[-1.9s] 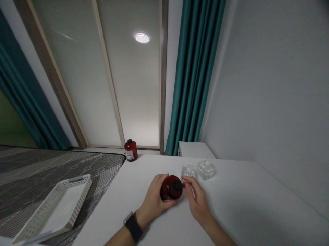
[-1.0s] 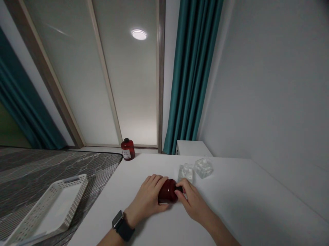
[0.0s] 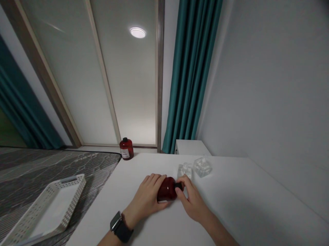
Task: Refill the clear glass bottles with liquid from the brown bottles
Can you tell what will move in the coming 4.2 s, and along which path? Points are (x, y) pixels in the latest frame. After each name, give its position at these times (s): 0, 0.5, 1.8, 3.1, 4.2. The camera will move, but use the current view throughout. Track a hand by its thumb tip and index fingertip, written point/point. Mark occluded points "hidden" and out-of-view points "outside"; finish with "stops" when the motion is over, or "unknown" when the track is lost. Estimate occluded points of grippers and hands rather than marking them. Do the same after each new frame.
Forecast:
brown bottle with white label: (166, 189) (165, 188) (164, 188) (152, 173) (152, 163)
small black screw cap: (179, 186) (179, 185) (179, 186) (177, 184) (188, 179)
left hand: (166, 200)/(168, 178) (167, 200)/(168, 177) (167, 200)/(167, 177) (157, 175)/(153, 161) (168, 189)/(174, 187)
right hand: (178, 189)/(175, 185) (179, 189)/(176, 183) (181, 190)/(175, 187) (177, 188)/(172, 181) (189, 181)/(190, 182)

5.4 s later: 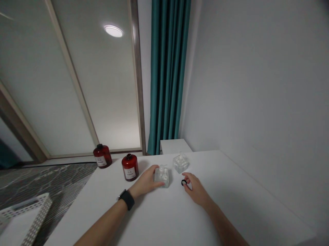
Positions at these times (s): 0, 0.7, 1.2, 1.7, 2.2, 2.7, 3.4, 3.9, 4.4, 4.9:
square clear glass bottle: (162, 177) (148, 194) stops
clear glass stopper with long stem: (162, 172) (149, 187) (147, 187) (147, 187) (148, 183) (150, 183) (156, 179) (159, 177) stops
left hand: (163, 183)/(161, 169) (150, 203)/(149, 183) (151, 205)/(148, 184) (153, 204)/(149, 184) (152, 205)/(149, 183) stops
right hand: (186, 184)/(182, 176) (184, 182)/(180, 175) (150, 188)/(152, 168) (154, 193)/(151, 172) (151, 185)/(149, 174) (155, 184)/(151, 177) (161, 179)/(159, 172) (163, 174)/(164, 168) stops

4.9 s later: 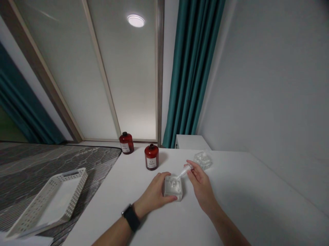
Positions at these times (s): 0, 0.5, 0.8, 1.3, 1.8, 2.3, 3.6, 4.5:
clear glass stopper with long stem: (185, 171) (183, 178) (183, 182) (189, 170) (186, 159) (184, 159) (187, 161) (187, 161)
left hand: (174, 198)/(172, 176) (174, 198)/(172, 176) (174, 198)/(171, 176) (173, 198)/(171, 176) (173, 198)/(172, 176) (174, 198)/(172, 176) (166, 196)/(169, 175) (166, 186)/(167, 183)
right hand: (187, 169)/(186, 162) (188, 182)/(185, 175) (186, 190)/(180, 176) (190, 175)/(187, 161) (187, 165)/(184, 154) (185, 163)/(183, 156) (177, 194)/(175, 170) (179, 200)/(177, 168)

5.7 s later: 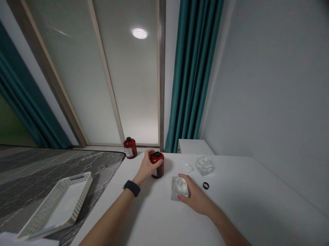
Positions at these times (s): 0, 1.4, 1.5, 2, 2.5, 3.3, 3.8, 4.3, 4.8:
brown bottle with white label: (157, 165) (163, 180) (163, 180) (164, 183) (161, 179) (163, 182) stops
square clear glass bottle: (179, 189) (180, 186) (181, 186) (183, 186) (181, 187) (182, 186) (183, 184) (185, 184) (185, 183)
left hand: (160, 159)/(155, 152) (170, 184)/(164, 167) (169, 185)/(164, 168) (172, 188)/(164, 170) (166, 192)/(163, 167) (166, 194)/(166, 171) (168, 193)/(166, 170) stops
right hand: (180, 196)/(178, 176) (176, 196)/(181, 176) (177, 195)/(181, 175) (177, 194)/(183, 174) (176, 196)/(182, 173) (178, 195)/(184, 167) stops

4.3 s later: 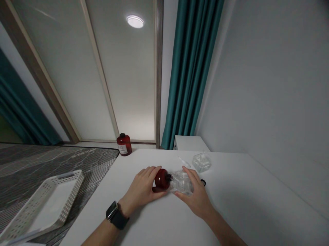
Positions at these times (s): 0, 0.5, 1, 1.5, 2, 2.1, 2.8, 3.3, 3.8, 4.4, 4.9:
square clear glass bottle: (181, 182) (182, 182) (182, 181) (183, 180) (184, 178) (183, 178) (183, 176) stops

